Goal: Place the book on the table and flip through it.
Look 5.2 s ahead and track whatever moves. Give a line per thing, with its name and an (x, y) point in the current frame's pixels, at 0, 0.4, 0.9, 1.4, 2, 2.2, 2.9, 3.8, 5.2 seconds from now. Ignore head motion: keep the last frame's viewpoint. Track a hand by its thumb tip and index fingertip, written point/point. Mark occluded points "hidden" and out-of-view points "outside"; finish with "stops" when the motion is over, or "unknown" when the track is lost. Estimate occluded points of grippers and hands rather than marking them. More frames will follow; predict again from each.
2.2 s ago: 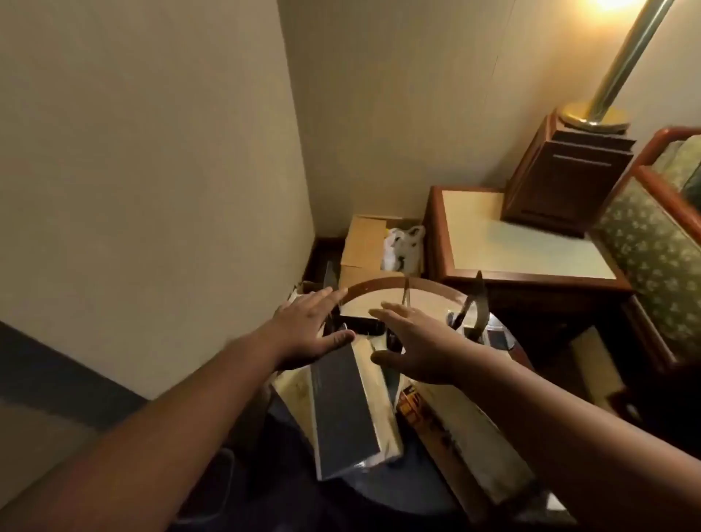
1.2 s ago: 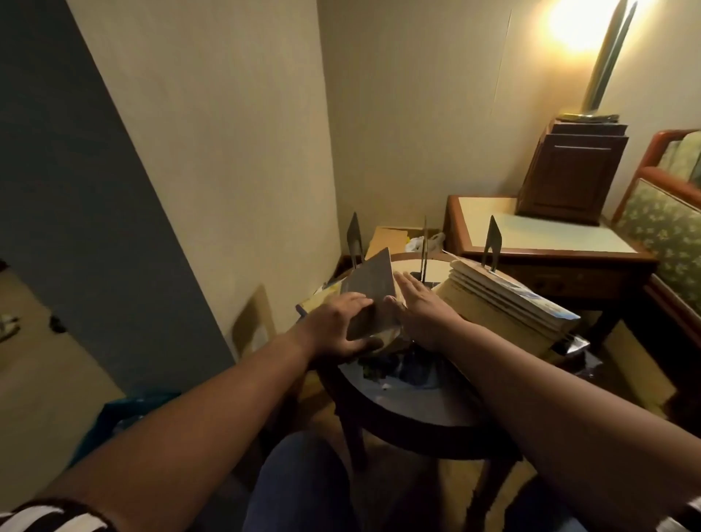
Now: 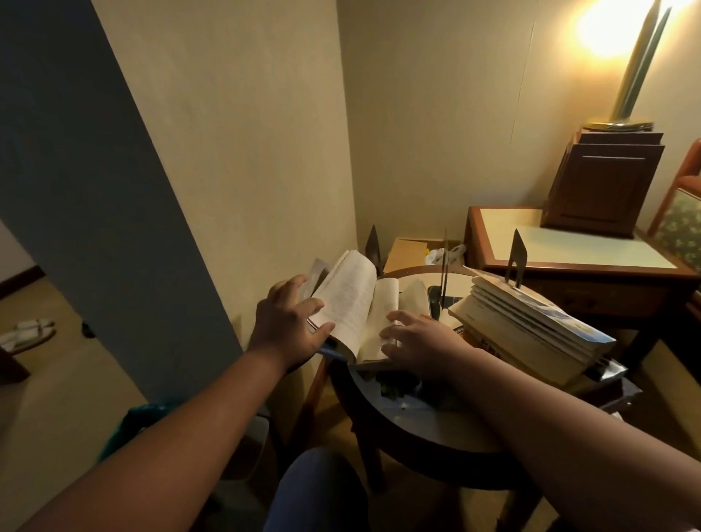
left hand: (329, 328)/(318, 309) (332, 329)/(324, 316) (345, 327)/(329, 316) (350, 331)/(346, 308) (356, 338)/(365, 307) (354, 332)/(358, 316) (359, 335)/(360, 314) (321, 329)/(328, 319) (329, 325)/(337, 308)
right hand: (383, 349)/(378, 337) (382, 344)/(376, 328) (378, 346)/(375, 326) (375, 354)/(378, 319) (373, 337)/(370, 304) (370, 340)/(370, 303) (374, 337)/(372, 308) (401, 367)/(387, 332) (357, 298)/(365, 283)

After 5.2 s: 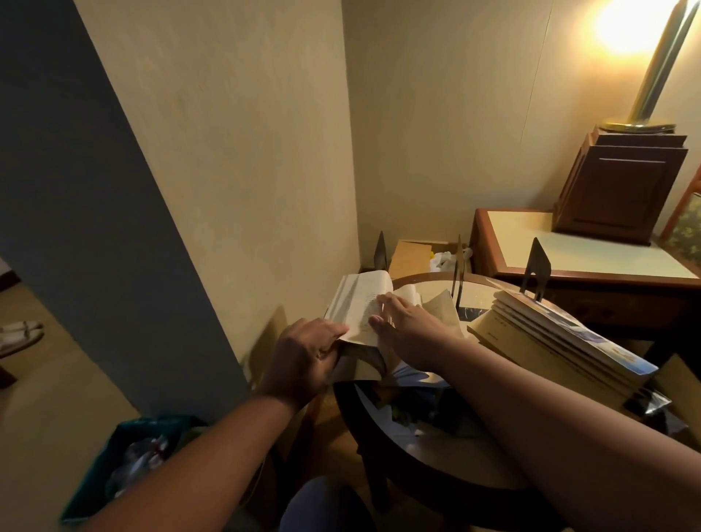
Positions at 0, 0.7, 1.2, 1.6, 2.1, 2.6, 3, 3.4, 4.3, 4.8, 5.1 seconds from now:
dark gray paperback book: (384, 325) (381, 329) (380, 322) (373, 327) (385, 323) (391, 322) (392, 325) (396, 334) (409, 346) stops
left hand: (338, 347)/(347, 328) (336, 355)/(340, 338) (346, 350)/(352, 332) (318, 359)/(325, 336) (364, 333)/(349, 321) (352, 334)/(354, 311) (365, 331)/(371, 312) (379, 350)/(370, 332) (375, 329)/(373, 307) (378, 382)/(371, 345) (381, 346)/(373, 319)
right hand: (369, 317)/(377, 299) (363, 317)/(366, 297) (365, 313)/(371, 292) (354, 356)/(340, 316) (369, 327)/(367, 300) (363, 328)/(365, 301) (384, 324)/(386, 308) (391, 339)/(385, 319) (401, 358)/(398, 329) stops

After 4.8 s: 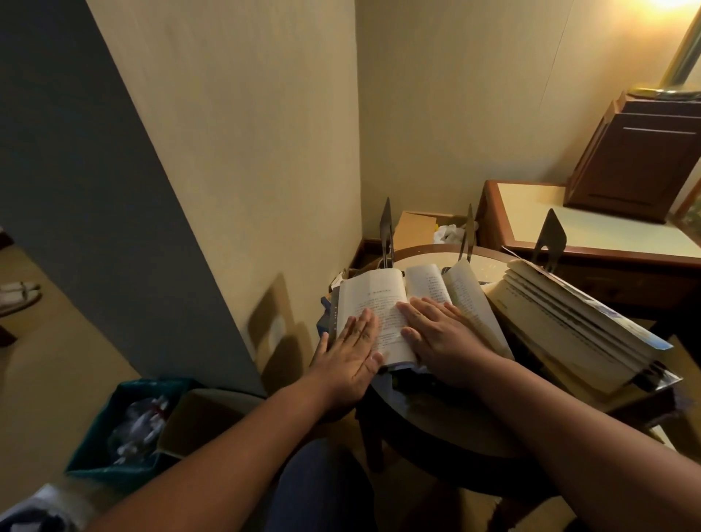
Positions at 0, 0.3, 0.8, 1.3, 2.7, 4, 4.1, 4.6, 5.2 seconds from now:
left hand: (380, 350)/(374, 313) (384, 315)/(377, 287) (390, 295)/(377, 270) (388, 301)/(372, 276) (373, 288)/(374, 259) (367, 348)/(379, 326) (362, 352)/(376, 326) (356, 347)/(360, 341) (361, 313)/(364, 290)
right hand: (403, 327)/(399, 298) (403, 327)/(401, 297) (405, 323)/(405, 292) (417, 318)/(428, 288) (412, 326)/(415, 295) (396, 310)/(391, 295) (389, 307)/(385, 287) (368, 329)/(362, 298) (370, 328)/(372, 295)

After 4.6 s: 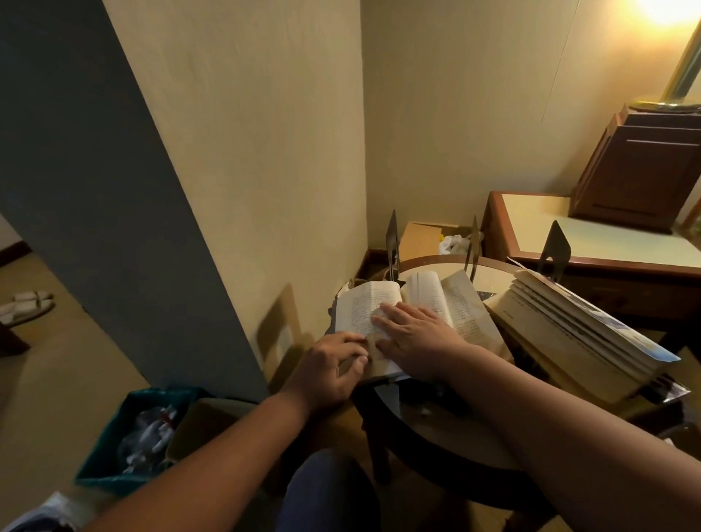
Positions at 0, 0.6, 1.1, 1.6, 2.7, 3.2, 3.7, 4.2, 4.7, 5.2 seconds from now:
left hand: (363, 358)/(368, 351) (369, 324)/(371, 301) (374, 297)/(375, 280) (366, 347)/(370, 315) (372, 304)/(374, 283) (373, 346)/(368, 308) (379, 351)/(369, 307) (379, 350)/(371, 308) (380, 352)/(372, 308) (384, 347)/(369, 304)
right hand: (376, 339)/(370, 309) (377, 339)/(379, 306) (376, 339)/(378, 306) (378, 342)/(375, 309) (379, 341)/(375, 308) (381, 343)/(375, 310) (389, 341)/(390, 293) (432, 328)/(437, 266) (446, 315)/(450, 282) (417, 311)/(414, 284)

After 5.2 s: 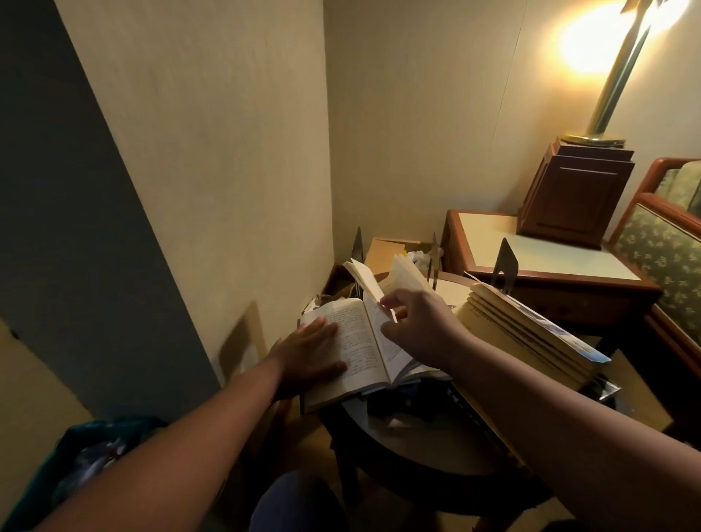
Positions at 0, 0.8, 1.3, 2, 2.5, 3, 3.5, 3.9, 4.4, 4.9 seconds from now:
left hand: (351, 361)/(336, 320) (336, 333)/(356, 307) (345, 349)/(345, 334) (346, 367)/(341, 328) (348, 318)/(344, 291) (343, 322)/(338, 298) (341, 356)/(338, 324) (336, 362)/(338, 332) (339, 314)/(339, 297) (333, 313)/(319, 293)
right hand: (383, 325)/(379, 299) (357, 330)/(350, 316) (362, 342)/(360, 320) (361, 355)/(360, 321) (361, 353)/(361, 320) (352, 359)/(353, 318) (353, 360)/(353, 320) (353, 359)/(355, 319) (355, 358)/(356, 319) (352, 353)/(356, 315)

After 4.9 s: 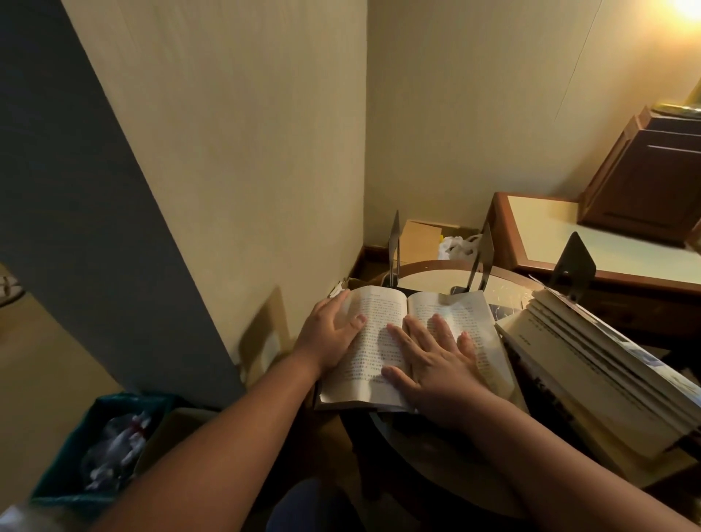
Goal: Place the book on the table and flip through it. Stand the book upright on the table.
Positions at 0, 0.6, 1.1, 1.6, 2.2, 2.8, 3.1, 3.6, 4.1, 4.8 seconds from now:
dark gray paperback book: (410, 350) (406, 349) (408, 338) (469, 335) (422, 354) (430, 343) (424, 345) (401, 342) (398, 339) (362, 323)
left hand: (364, 313)/(348, 287) (355, 340)/(328, 308) (363, 302)/(347, 280) (444, 324)/(447, 301) (402, 370)/(409, 350) (411, 346)/(378, 304) (399, 335)/(376, 303) (379, 324)/(357, 292) (377, 329)/(362, 292) (338, 304)/(335, 258)
right hand: (384, 365)/(390, 318) (385, 360)/(386, 323) (410, 327)/(399, 326) (488, 326)/(494, 314) (442, 358)/(443, 310) (435, 342)/(453, 321) (435, 345)/(443, 314) (405, 340)/(408, 304) (399, 339)/(399, 301) (398, 358)/(410, 313)

